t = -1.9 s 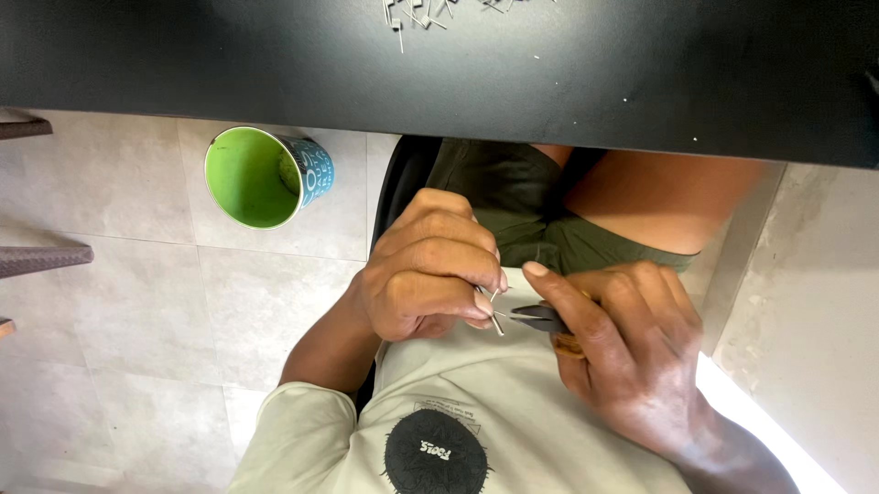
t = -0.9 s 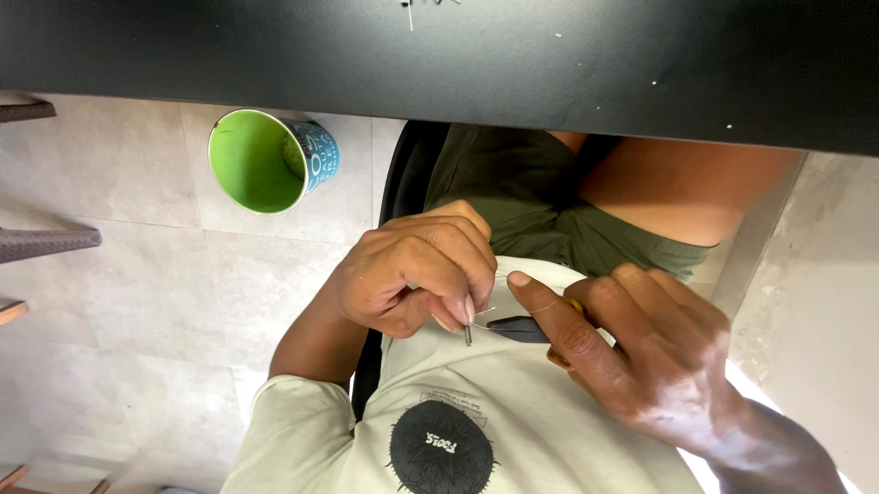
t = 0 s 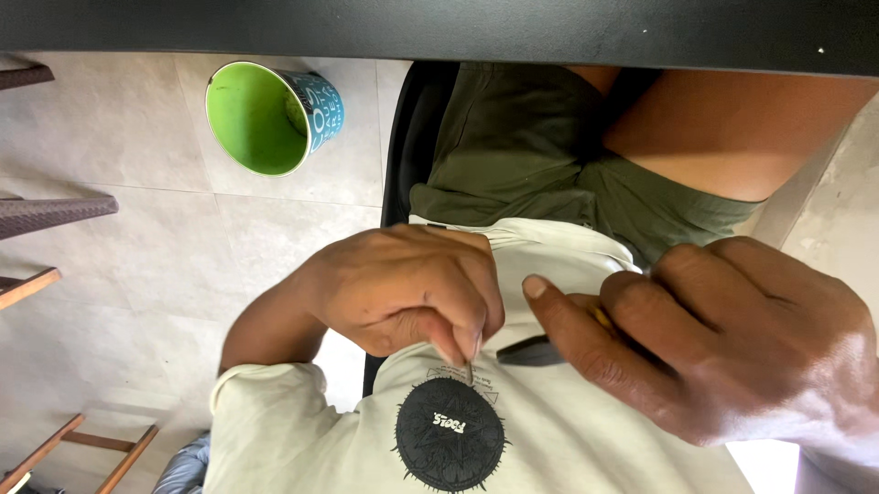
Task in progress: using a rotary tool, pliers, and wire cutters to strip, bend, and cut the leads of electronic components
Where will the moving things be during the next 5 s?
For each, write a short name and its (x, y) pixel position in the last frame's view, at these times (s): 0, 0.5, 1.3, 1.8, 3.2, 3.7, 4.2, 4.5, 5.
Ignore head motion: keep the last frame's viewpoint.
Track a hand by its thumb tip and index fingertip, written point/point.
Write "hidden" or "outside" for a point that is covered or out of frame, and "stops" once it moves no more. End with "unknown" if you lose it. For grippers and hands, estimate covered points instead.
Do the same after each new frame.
orange and black pliers: (549, 349) (555, 291) (504, 250) (513, 250) (614, 221) (635, 263) stops
yellow-handled metal rod tool: (468, 370) (472, 201) (476, 229) (478, 231) (426, 184) (479, 156) (600, 154) (626, 157) (626, 180)
blue wire cutters: hidden hidden hidden hidden hidden hidden outside outside (766, 243)
small wire coil with leads: (470, 360) (512, 179) (525, 205) (528, 205) (629, 124) (470, 76) (609, 59) (647, 57) (639, 88)
left hand: (456, 348)/(474, 345) (523, 157)/(499, 199) (519, 193)/(492, 209) (517, 192)/(493, 206) (573, 127)/(558, 131) (421, 98)/(430, 94) (563, 74)/(555, 72) (600, 82)/(598, 75) (592, 123)/(592, 97)
right hand: (593, 300)/(539, 279) (553, 294)/(541, 264) (526, 256)/(532, 220) (530, 253)/(536, 219) (592, 212)/(608, 151) unknown

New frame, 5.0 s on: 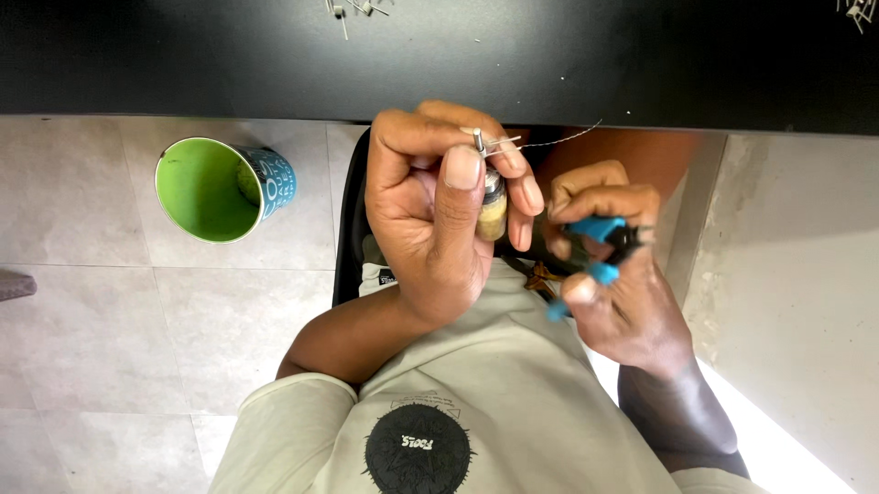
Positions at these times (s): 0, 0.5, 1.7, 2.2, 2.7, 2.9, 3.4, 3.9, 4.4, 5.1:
yellow-handled metal rod tool: (492, 199) (499, 216) (508, 210) (507, 212) (503, 209) (504, 208) (493, 214) (501, 224) stops
blue wire cutters: (604, 247) (563, 203) (554, 199) (552, 198) (548, 198) (548, 198) (551, 186) (548, 209) stops
small wire coil with leads: (489, 147) (497, 170) (512, 159) (510, 160) (507, 157) (509, 159) (496, 164) (510, 178) stops
left hand: (464, 165)/(467, 153) (471, 182)/(474, 169) (491, 166)/(487, 164) (490, 169)/(492, 168) (486, 164)/(489, 164) (491, 164)/(489, 165) (470, 176)/(475, 168) (488, 184)/(490, 182) (487, 178)/(490, 179) (493, 176)/(493, 180)
right hand: (577, 283)/(574, 213) (548, 226)/(523, 198) (549, 230)/(522, 200) (547, 226)/(521, 204) (542, 224)/(515, 197) (541, 220)/(519, 195) (552, 214)/(520, 130) (545, 240)/(518, 211) (547, 235)/(522, 213) (548, 238)/(516, 204)

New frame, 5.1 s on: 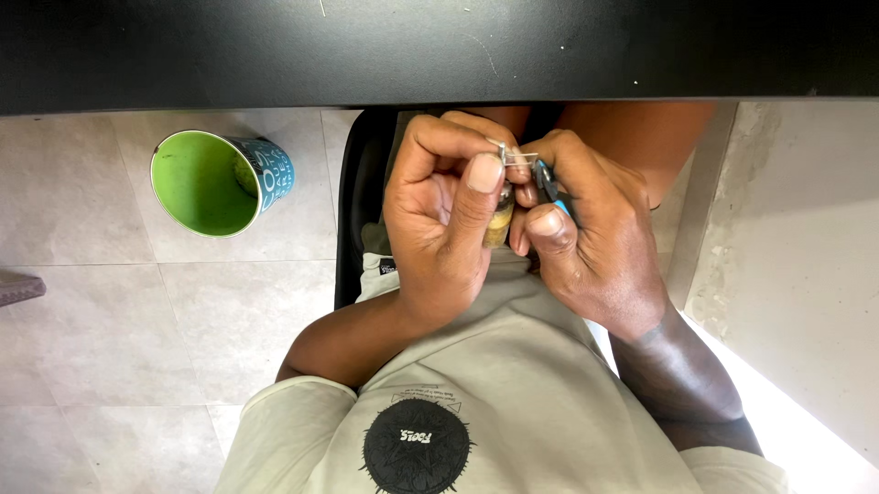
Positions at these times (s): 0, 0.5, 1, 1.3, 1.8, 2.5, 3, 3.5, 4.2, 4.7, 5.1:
yellow-handled metal rod tool: (501, 210) (503, 210) (503, 210) (504, 209) (510, 207) (524, 204) (535, 202) (575, 193) (557, 206) (559, 206) (561, 197)
blue wire cutters: (549, 188) (552, 185) (553, 182) (556, 183) (560, 178) (574, 173) (597, 170) (647, 179) (618, 178) (619, 179) (660, 180)
small wire coil with leads: (511, 158) (519, 162) (515, 158) (518, 157) (524, 155) (548, 151) (565, 150) (629, 137) (598, 145) (601, 146) (603, 140)
left hand: (488, 162)/(490, 165) (498, 167)/(500, 166) (497, 162)/(499, 162) (498, 160)/(501, 161) (509, 160)/(508, 157) (526, 160)/(524, 157) (543, 161)/(539, 158) (609, 140)/(593, 138) (579, 148)/(567, 149) (585, 147)/(572, 148) (588, 141)/(577, 143)
right hand: (551, 227)/(516, 189) (551, 211)/(525, 195) (554, 211)/(526, 194) (552, 208)/(524, 191) (567, 209)/(533, 192) (587, 203)/(549, 197) (617, 202)/(557, 180) (665, 217)/(597, 168) (640, 208)/(577, 196) (638, 210)/(579, 193) (703, 204)/(626, 143)

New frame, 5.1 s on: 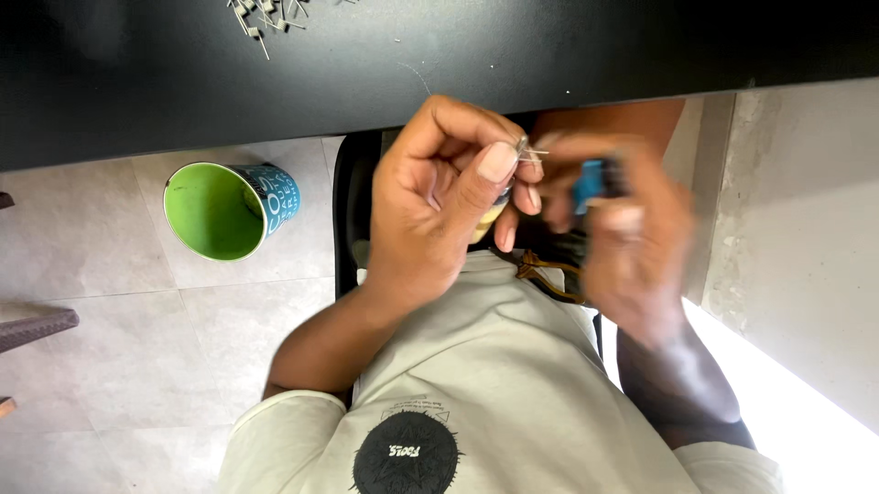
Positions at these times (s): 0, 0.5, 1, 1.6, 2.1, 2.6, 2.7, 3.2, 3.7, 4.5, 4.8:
orange and black pliers: (544, 274) (544, 274) (544, 274) (544, 274) (544, 274) (544, 274) (544, 274) (544, 274) (544, 274) (554, 246) (502, 246)
yellow-handled metal rod tool: (494, 209) (516, 17) (432, 244) (457, 219) (470, 206) (459, 212) (461, 214) (445, 224) (459, 237) (419, 231) (419, 230)
small wire coil with leads: (529, 152) (551, 23) (554, 5) hidden hidden hidden hidden hidden hidden hidden hidden
small wire coil with leads: hidden hidden hidden hidden hidden (301, 47) (300, 46) (520, 181) (506, 206) (455, 202) (453, 204)
left hand: (510, 156)/(507, 157) outside/(521, 22) (479, 240)/(468, 259) (476, 216)/(478, 206) (489, 197)/(490, 196) (484, 196)/(482, 212) (485, 199)/(483, 213) (484, 232)/(498, 165) (488, 244)/(501, 202) (443, 224)/(454, 210) (443, 222)/(450, 213)
right hand: (626, 206)/(574, 149) outside unknown

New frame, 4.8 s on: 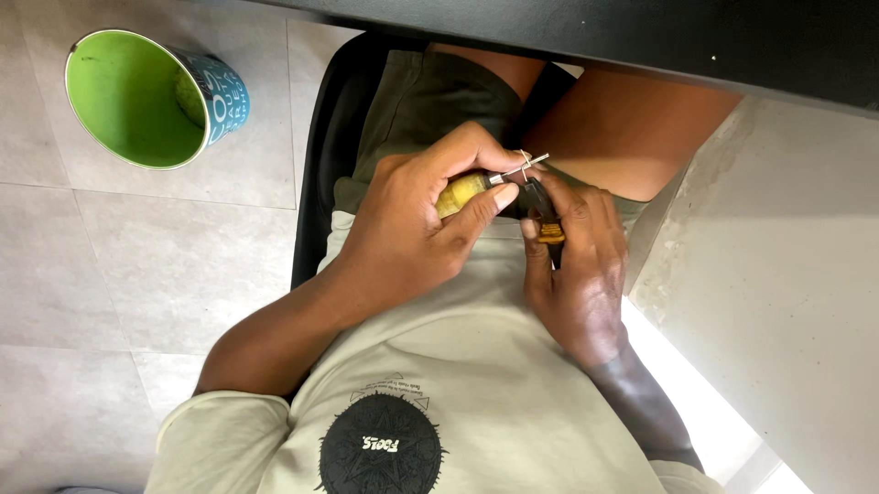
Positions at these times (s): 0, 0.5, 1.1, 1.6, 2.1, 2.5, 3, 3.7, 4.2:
orange and black pliers: (547, 224) (549, 231) (553, 258) (593, 357) (583, 347) (603, 259) (568, 256) (588, 252) (591, 245)
yellow-handled metal rod tool: (474, 188) (476, 189) (463, 210) (533, 397) (516, 390) (489, 233) (501, 229) (539, 219) (511, 235)
small wire coil with leads: (525, 165) (528, 169) (530, 208) (528, 284) (525, 386) (549, 203) (551, 201) (548, 211) (546, 209)
left hand: (510, 185)/(515, 175) (510, 185)/(517, 178) (527, 192)/(509, 232) (525, 374)/(526, 401) (541, 381)/(486, 463) (543, 208)/(558, 222) (548, 200)/(543, 217) (549, 187)/(532, 246) (552, 187)/(523, 257)
right hand: (533, 217)/(537, 171) (522, 224)/(527, 190) (518, 251)/(521, 229) (585, 339)/(554, 326) (566, 301)/(554, 303) (570, 252)/(568, 220) (544, 251)/(549, 204) (558, 239)/(557, 215) (563, 227)/(558, 212)

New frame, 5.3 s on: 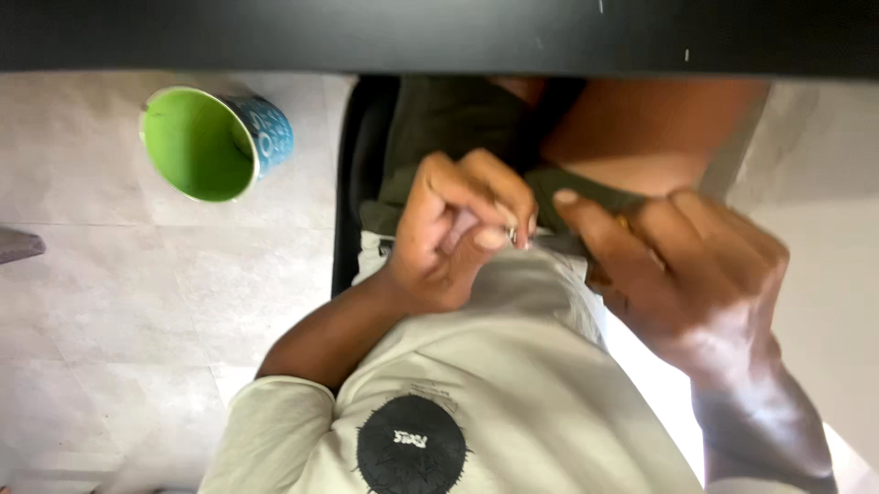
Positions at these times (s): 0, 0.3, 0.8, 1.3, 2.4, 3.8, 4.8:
orange and black pliers: (604, 254) (536, 263) (499, 270) (522, 263) (541, 277) (502, 300) (598, 304)
yellow-handled metal rod tool: (510, 235) (457, 258) (408, 278) (434, 281) (433, 286) (421, 305) (440, 264)
small wire coil with leads: (512, 235) (464, 254) (417, 269) (436, 277) (432, 274) (427, 292) hidden
left hand: (491, 233)/(492, 216) (439, 251)/(458, 244) (391, 264)/(402, 262) (424, 263)/(432, 272) (425, 280)/(433, 268) (417, 278)/(416, 284) (467, 251)/(464, 258)
right hand: (604, 207)/(573, 209) (602, 217)/(527, 209) (545, 246)/(478, 204) (542, 209)/(485, 203) (568, 233)/(525, 212) (521, 286)/(480, 248) (581, 248)/(564, 253)

